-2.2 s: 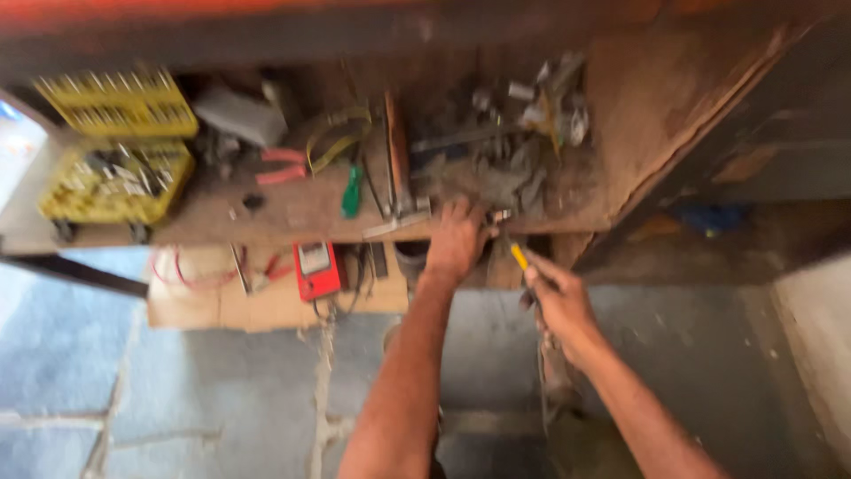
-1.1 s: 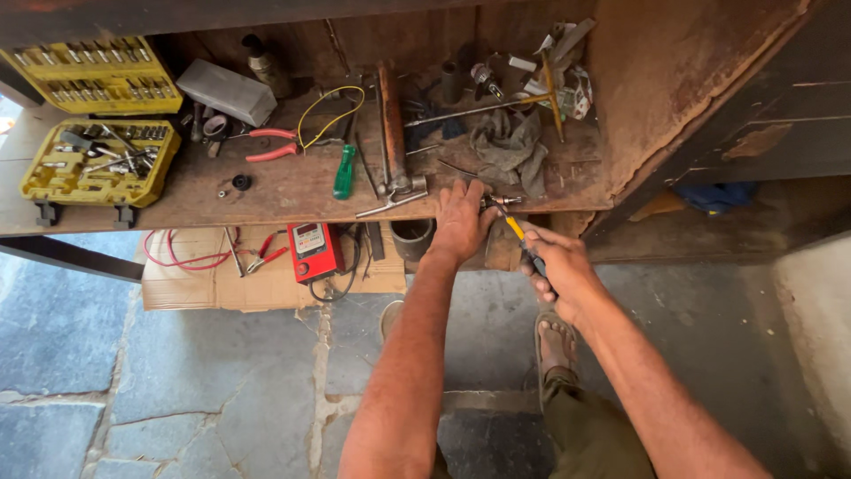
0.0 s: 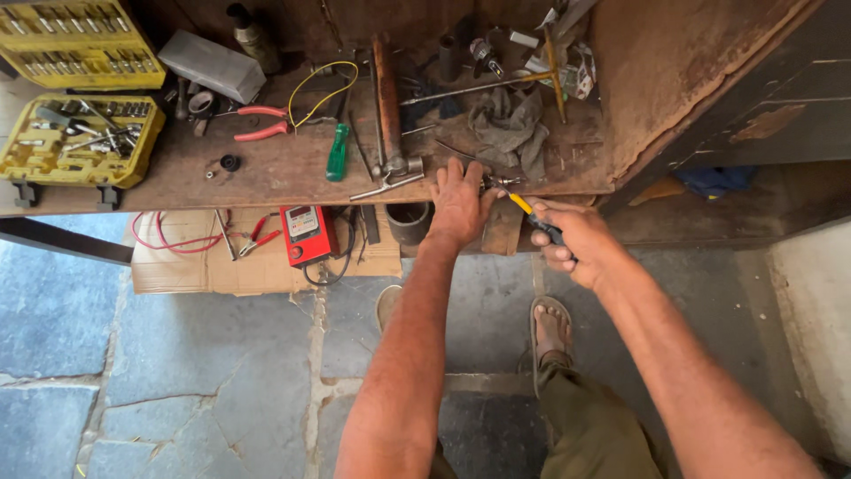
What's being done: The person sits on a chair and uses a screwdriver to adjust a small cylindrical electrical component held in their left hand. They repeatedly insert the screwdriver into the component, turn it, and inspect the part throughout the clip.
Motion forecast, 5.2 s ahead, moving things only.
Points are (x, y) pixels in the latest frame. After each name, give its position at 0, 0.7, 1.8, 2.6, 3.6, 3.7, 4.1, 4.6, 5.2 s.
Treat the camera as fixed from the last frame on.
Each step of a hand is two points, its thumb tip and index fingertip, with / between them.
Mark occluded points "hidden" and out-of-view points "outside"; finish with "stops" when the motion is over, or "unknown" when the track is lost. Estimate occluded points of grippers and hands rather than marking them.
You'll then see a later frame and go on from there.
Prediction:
small cylindrical motor armature: (484, 181) (486, 183) (487, 342) outside outside outside outside outside outside
yellow and black flathead screwdriver: (529, 213) (527, 212) (637, 371) outside (722, 435) (716, 430) (647, 441) outside outside
left hand: (498, 194)/(485, 171) (497, 194)/(485, 170) (519, 366)/(501, 328) outside outside/(460, 477) outside outside outside outside
right hand: (539, 209)/(525, 204) (539, 215)/(527, 206) (647, 392)/(617, 369) outside (680, 433)/(675, 410) (677, 430)/(672, 412) (610, 461)/(596, 431) outside outside

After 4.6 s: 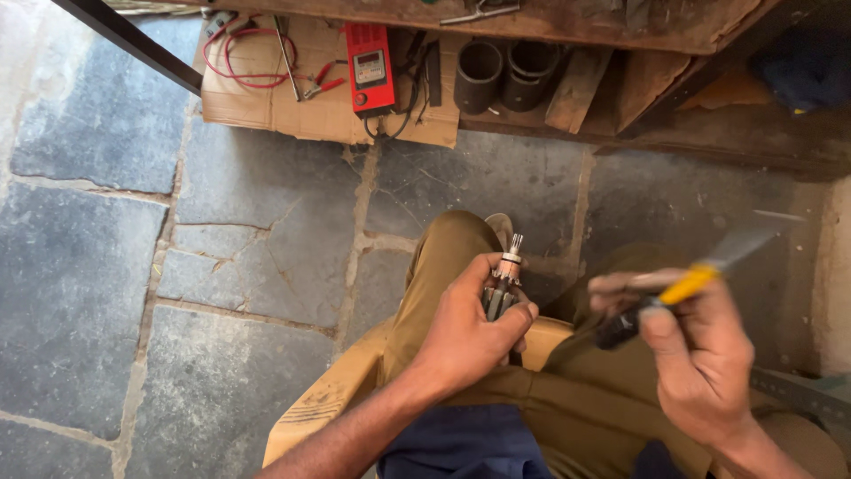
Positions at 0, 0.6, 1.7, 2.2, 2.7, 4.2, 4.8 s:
small cylindrical motor armature: (501, 290) (520, 305) (515, 301) (522, 304) (522, 306) (542, 298) (509, 277)
yellow and black flathead screwdriver: (675, 293) (614, 385) (673, 287) (663, 350) (580, 394) (642, 352) (643, 313)
left hand: (530, 308)/(521, 270) (546, 321)/(529, 274) (532, 324)/(516, 276) (531, 328)/(520, 279) (535, 330)/(524, 277) (557, 327)/(560, 267) (535, 291)/(519, 238)
right hand: (651, 315)/(643, 290) (580, 353)/(615, 321) (694, 307)/(673, 294) (630, 348)/(655, 328) (543, 373)/(553, 353) (587, 341)/(584, 308) (640, 303)/(636, 280)

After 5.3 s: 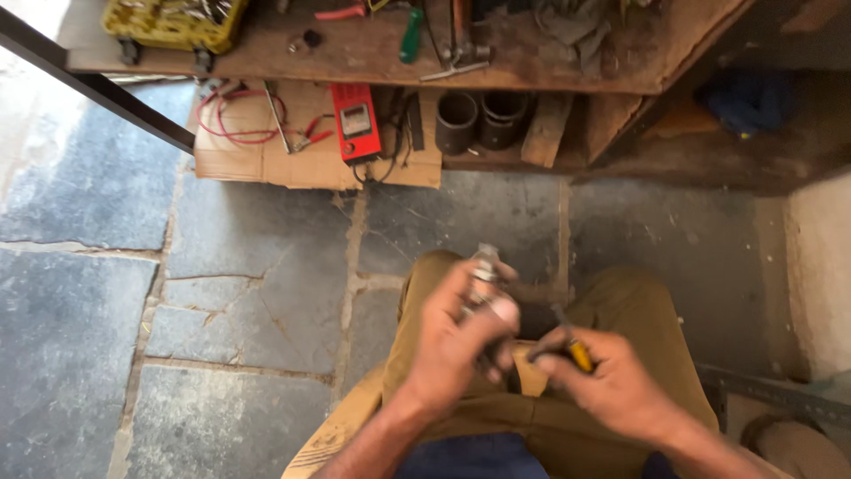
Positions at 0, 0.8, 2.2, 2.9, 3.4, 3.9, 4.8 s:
small cylindrical motor armature: (480, 293) (437, 260) hidden (510, 244) outside (338, 199) (461, 308)
yellow and black flathead screwdriver: (580, 355) (561, 202) outside stops
left hand: (504, 309)/(506, 277) (463, 259)/(456, 244) (69, 312)/(83, 309) (550, 253)/(536, 233) outside (332, 174)/(347, 184) (468, 303)/(466, 292)
right hand: (536, 362)/(531, 355) (562, 180)/(557, 180) (829, 211)/(837, 210) (620, 250)/(613, 237) (738, 218)/(742, 204) (673, 206)/(708, 152) (614, 5)/outside

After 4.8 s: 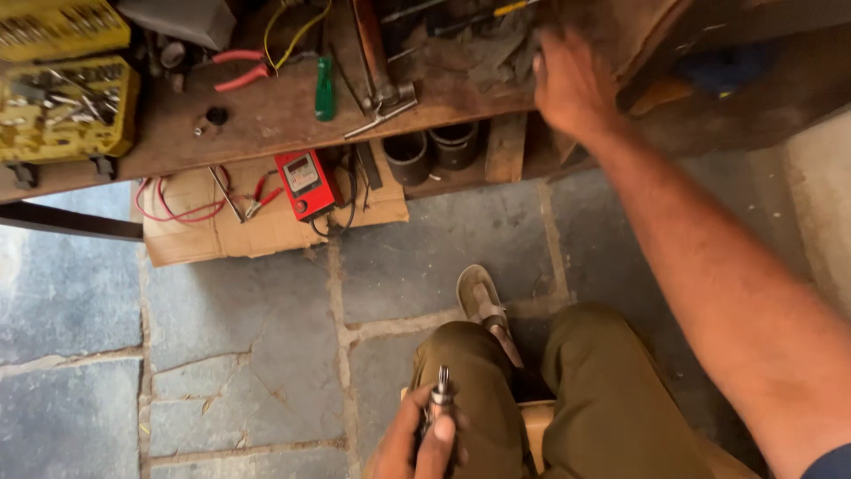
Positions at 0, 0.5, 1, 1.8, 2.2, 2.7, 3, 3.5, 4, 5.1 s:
small cylindrical motor armature: (437, 415) (441, 446) (440, 433) (483, 464) (485, 465) (471, 457) (466, 457) (465, 459) (466, 453) (478, 478)
yellow and black flathead screwdriver: (496, 13) hidden hidden outside outside outside outside outside outside outside
left hand: (442, 413)/(441, 391) (446, 435)/(433, 424) (457, 447)/(437, 404) outside/(495, 432) outside/(512, 444) (501, 472)/(485, 424) (489, 468)/(467, 414) (498, 475)/(469, 413) (498, 477)/(478, 414) outside/(508, 461)
right hand: (540, 59)/(545, 42) (487, 56)/(495, 53) (543, 47)/(552, 38) outside/(613, 445) outside outside/(592, 475) outside/(588, 475) outside/(585, 474) outside outside

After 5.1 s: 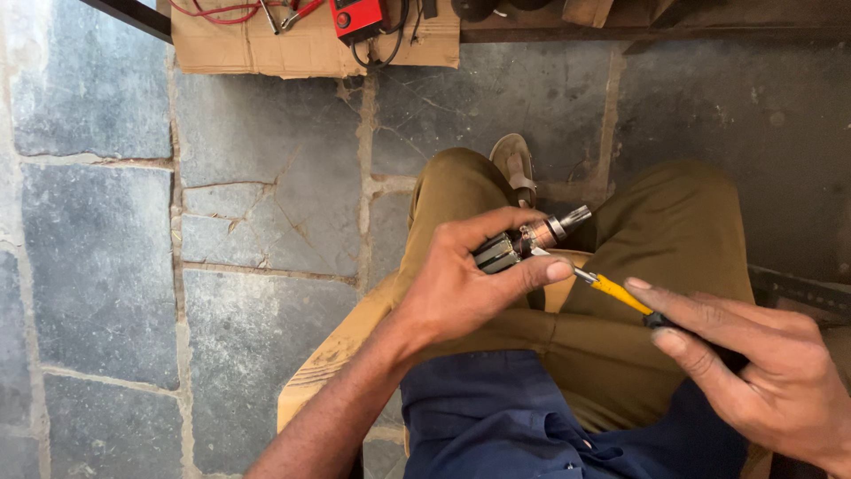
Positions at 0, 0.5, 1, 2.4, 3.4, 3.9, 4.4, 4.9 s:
yellow and black flathead screwdriver: (642, 310) (635, 317) (630, 314) (676, 291) (665, 299) (637, 302) (634, 298) (633, 295)
left hand: (567, 274)/(553, 237) (565, 276)/(552, 248) (564, 279)/(554, 250) (467, 173)/(536, 241) (501, 215)/(526, 219) (505, 200)/(541, 219) (500, 194)/(537, 217) (511, 200)/(545, 218)
right hand: (658, 343)/(639, 294) (649, 347)/(638, 297) (651, 341)/(637, 299) (682, 321)/(690, 273) (669, 327)/(671, 278) (650, 332)/(646, 280) (648, 332)/(641, 282) (645, 329)/(639, 278)

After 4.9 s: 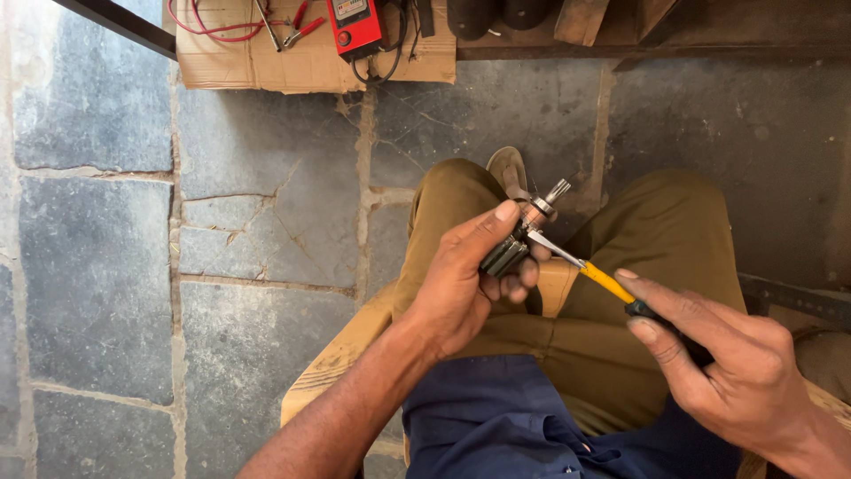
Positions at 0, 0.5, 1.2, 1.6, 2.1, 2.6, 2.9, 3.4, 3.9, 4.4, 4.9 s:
yellow and black flathead screwdriver: (625, 295) (612, 299) (606, 298) (611, 298) (621, 294) (621, 300) (620, 298) (601, 272) (612, 295) (614, 300) (605, 294)
left hand: (506, 205)/(539, 222) (511, 216)/(542, 233) (503, 211)/(532, 220) (496, 207)/(532, 212) (559, 245)/(545, 224) (558, 254)/(543, 234) (557, 257)/(540, 237) (555, 261)/(536, 240) (547, 251)/(529, 223) (551, 262)/(532, 243) (553, 264)/(538, 243)
right hand: (637, 329)/(630, 278) (628, 331)/(615, 284) (620, 327)/(612, 278) (624, 330)/(619, 284) (623, 330)/(622, 276) (627, 338)/(617, 277) (640, 334)/(623, 283) (631, 283)/(611, 266) (617, 329)/(617, 280) (618, 335)/(607, 278) (634, 329)/(605, 286)

